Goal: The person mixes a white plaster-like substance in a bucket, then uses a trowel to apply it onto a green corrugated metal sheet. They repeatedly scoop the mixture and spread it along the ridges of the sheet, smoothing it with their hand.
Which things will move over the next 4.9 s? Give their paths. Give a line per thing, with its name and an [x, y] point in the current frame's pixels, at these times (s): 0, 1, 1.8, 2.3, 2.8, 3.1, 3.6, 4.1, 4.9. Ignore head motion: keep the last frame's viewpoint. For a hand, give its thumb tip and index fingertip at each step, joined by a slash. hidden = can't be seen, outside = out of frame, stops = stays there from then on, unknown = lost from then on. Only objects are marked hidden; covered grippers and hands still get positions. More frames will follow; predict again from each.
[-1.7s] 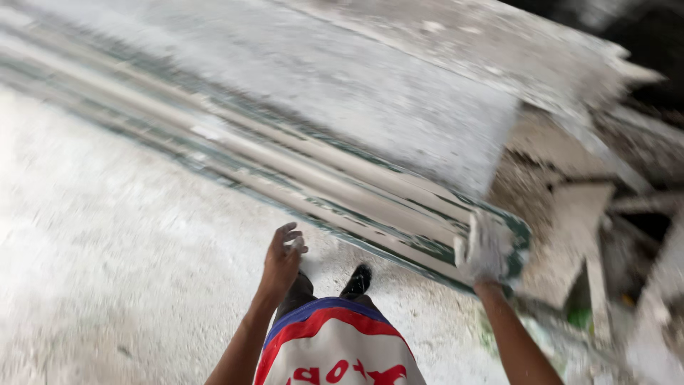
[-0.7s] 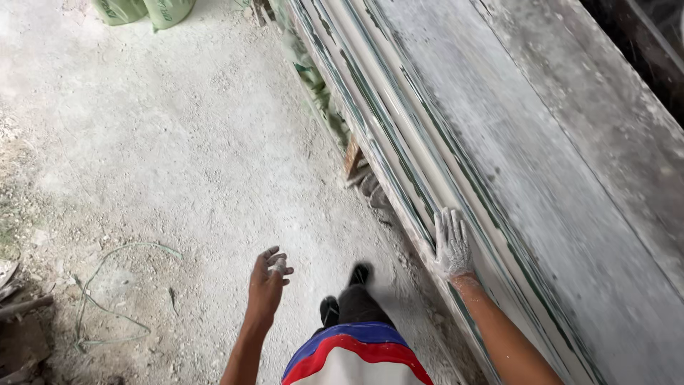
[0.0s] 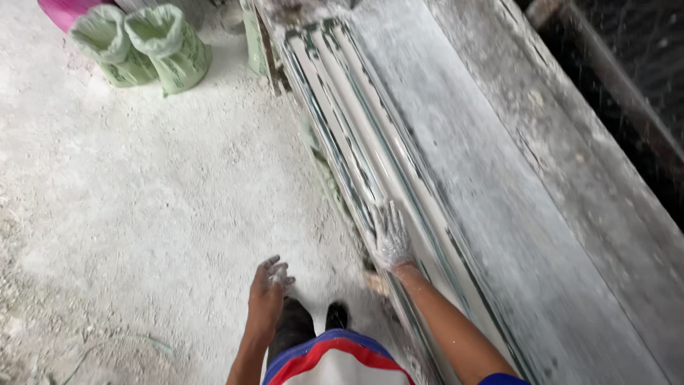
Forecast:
left hand: [284, 270]/[281, 258] [260, 125]/[257, 112] [302, 241]/[300, 223] [359, 351]/[361, 323] outside outside outside outside outside
right hand: [366, 229]/[377, 200] [296, 73]/[299, 51] [344, 215]/[350, 182] [393, 334]/[398, 301] outside/[419, 378] outside outside outside outside

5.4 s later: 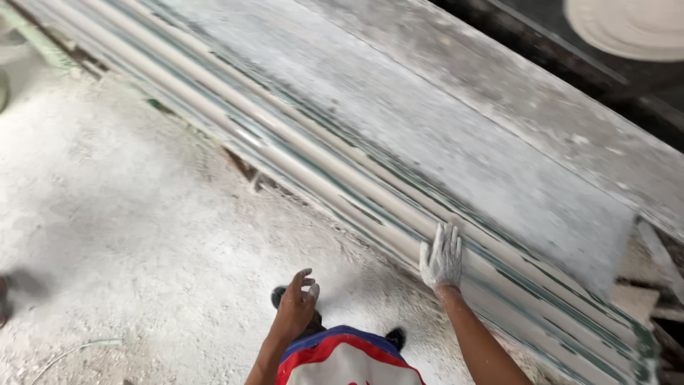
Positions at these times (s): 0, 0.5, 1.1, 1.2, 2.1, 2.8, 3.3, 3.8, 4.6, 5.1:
left hand: [314, 284]/[308, 268] [180, 255]/[174, 242] [71, 147]/[72, 143] [55, 128]/[58, 125] outside outside outside outside outside outside
right hand: [423, 240]/[443, 220] [304, 169]/[329, 141] [162, 77]/[182, 47] [138, 59]/[158, 29] outside [166, 38]/[162, 43] [169, 37]/[164, 40] [169, 31]/[166, 32] [180, 48]/[182, 50] [199, 65]/[197, 65]

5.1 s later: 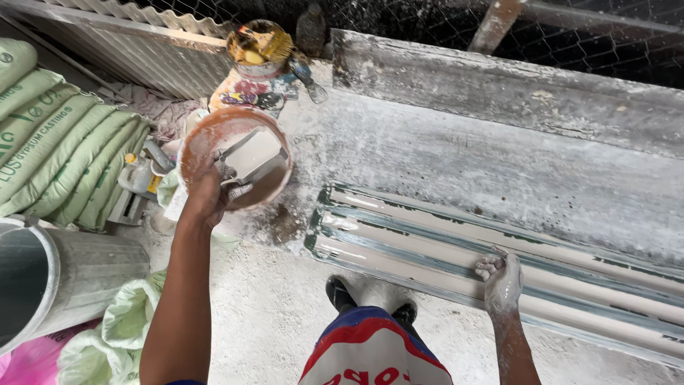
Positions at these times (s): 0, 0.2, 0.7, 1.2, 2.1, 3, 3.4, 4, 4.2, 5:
gray metal scoop: [252, 158] [294, 170] [330, 200] [312, 197] [355, 197] [510, 219] [617, 232] outside outside outside
left hand: [226, 164]/[234, 151] [262, 172]/[268, 160] [304, 203]/[305, 192] [299, 202]/[293, 190] [339, 203]/[332, 186] [470, 217]/[463, 199] [552, 221]/[549, 203] outside outside outside
right hand: [514, 255]/[495, 249] [530, 266]/[510, 259] [565, 314]/[546, 304] [541, 320]/[520, 309] [546, 345]/[526, 331] outside outside outside outside outside

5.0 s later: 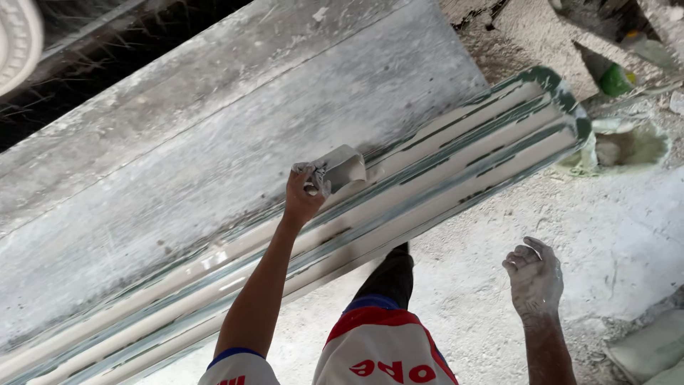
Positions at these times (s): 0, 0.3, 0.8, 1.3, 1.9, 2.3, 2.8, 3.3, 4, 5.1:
gray metal scoop: [339, 171] [386, 165] [440, 127] [469, 130] [420, 187] [325, 256] [212, 355] outside outside outside
left hand: [328, 183]/[318, 169] [374, 179]/[364, 160] [435, 143]/[417, 128] [474, 146]/[447, 142] [431, 202]/[406, 200] [344, 265]/[318, 265] [238, 355]/[208, 361] outside outside outside
right hand: [548, 247]/[529, 241] [567, 221]/[547, 217] [565, 151]/[547, 154] [543, 120]/[531, 131] [516, 134]/[503, 144] [436, 173]/[424, 184] [328, 235]/[322, 246] [191, 292]/[191, 303] [97, 370]/[97, 379] outside

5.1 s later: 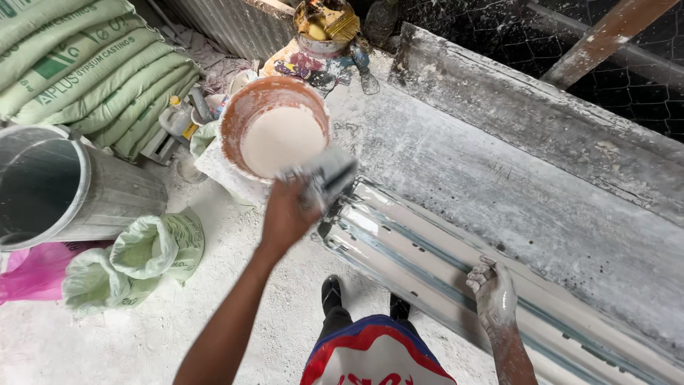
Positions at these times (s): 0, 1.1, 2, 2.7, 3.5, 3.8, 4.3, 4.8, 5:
gray metal scoop: [328, 179] [274, 124] [325, 224] [323, 231] [450, 288] [505, 312] [622, 349] outside outside
left hand: [321, 198]/[311, 173] [254, 118]/[255, 111] [309, 228]/[309, 215] [312, 242]/[301, 221] [435, 289]/[438, 263] [489, 307]/[495, 281] [605, 349]/[610, 323] outside outside
right hand: [500, 261]/[483, 259] [503, 326]/[485, 315] outside/[523, 377] outside outside outside outside outside outside

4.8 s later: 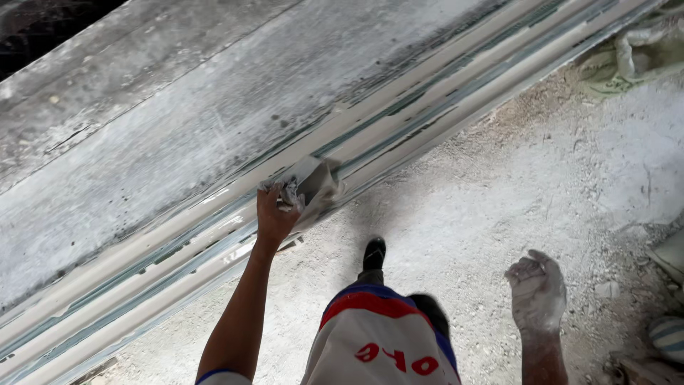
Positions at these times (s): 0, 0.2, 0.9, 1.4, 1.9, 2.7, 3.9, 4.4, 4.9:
gray metal scoop: [310, 183] [358, 135] [470, 52] outside outside [558, 1] [288, 199] [171, 298] [84, 340]
left hand: [302, 195]/[284, 178] [351, 152]/[333, 134] [469, 71]/[450, 51] [568, 16]/outside outside [585, 11]/[555, 11] [320, 192]/[297, 195] [204, 282]/[173, 291] [119, 345]/[91, 345]
right hand: [550, 258]/[533, 252] [614, 209]/[595, 199] [683, 76]/[657, 81] outside/[674, 22] outside outside [400, 88]/[396, 97] [255, 150]/[256, 157] [196, 237]/[199, 236]

